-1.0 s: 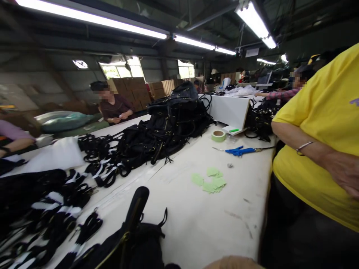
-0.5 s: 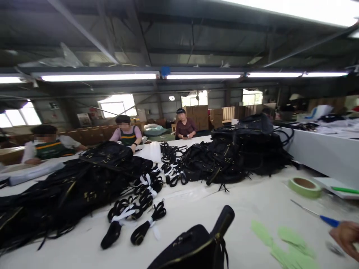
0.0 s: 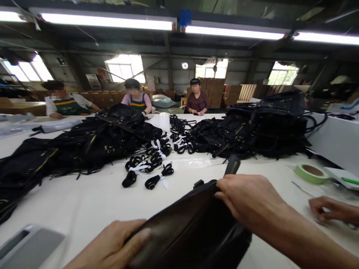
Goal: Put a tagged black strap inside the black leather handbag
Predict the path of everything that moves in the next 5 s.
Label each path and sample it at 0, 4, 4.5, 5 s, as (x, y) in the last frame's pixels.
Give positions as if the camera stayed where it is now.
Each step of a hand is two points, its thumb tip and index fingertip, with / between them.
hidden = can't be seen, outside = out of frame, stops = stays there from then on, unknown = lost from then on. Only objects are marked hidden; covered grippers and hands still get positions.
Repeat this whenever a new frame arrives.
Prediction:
black leather handbag: (194, 230) (175, 240) (172, 237) (156, 235)
right hand: (223, 204)/(226, 208) (188, 216)/(183, 207) (212, 235)/(201, 220) (218, 242)/(202, 215)

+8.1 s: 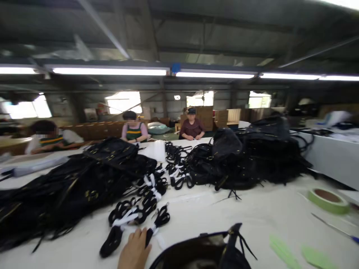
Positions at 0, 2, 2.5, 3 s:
coiled black strap with white tag: (155, 223) outside hidden hidden

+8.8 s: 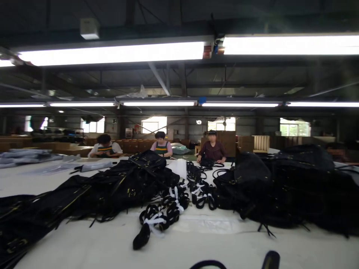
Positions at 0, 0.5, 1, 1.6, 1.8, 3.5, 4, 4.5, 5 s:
black leather handbag: (236, 265) outside outside outside outside hidden hidden hidden outside
coiled black strap with white tag: (146, 229) (146, 229) (146, 229) (146, 229) (146, 229) (146, 229) (150, 231) (150, 230) outside

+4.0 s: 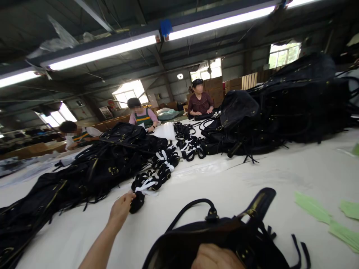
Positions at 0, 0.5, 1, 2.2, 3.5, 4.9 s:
black leather handbag: hidden hidden (218, 257) outside outside outside
coiled black strap with white tag: (140, 197) (135, 199) outside outside outside outside
left hand: (133, 190)/(135, 197) (126, 209)/(125, 215) outside (77, 255)/(80, 252) outside (197, 257)/(200, 251)

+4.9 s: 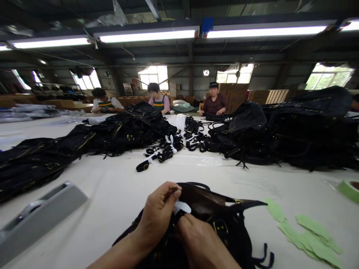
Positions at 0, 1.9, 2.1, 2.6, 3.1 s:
black leather handbag: (194, 230) (192, 228) (191, 228) (189, 236) (192, 235)
coiled black strap with white tag: (179, 214) hidden hidden (178, 232) hidden
left hand: (181, 190)/(183, 191) (200, 203)/(206, 196) (193, 215)/(200, 192) (178, 219)/(181, 228) (185, 228)/(192, 218)
right hand: (184, 239)/(177, 234) (176, 255)/(175, 265) (179, 265)/(178, 267) (180, 265)/outside (182, 267)/outside

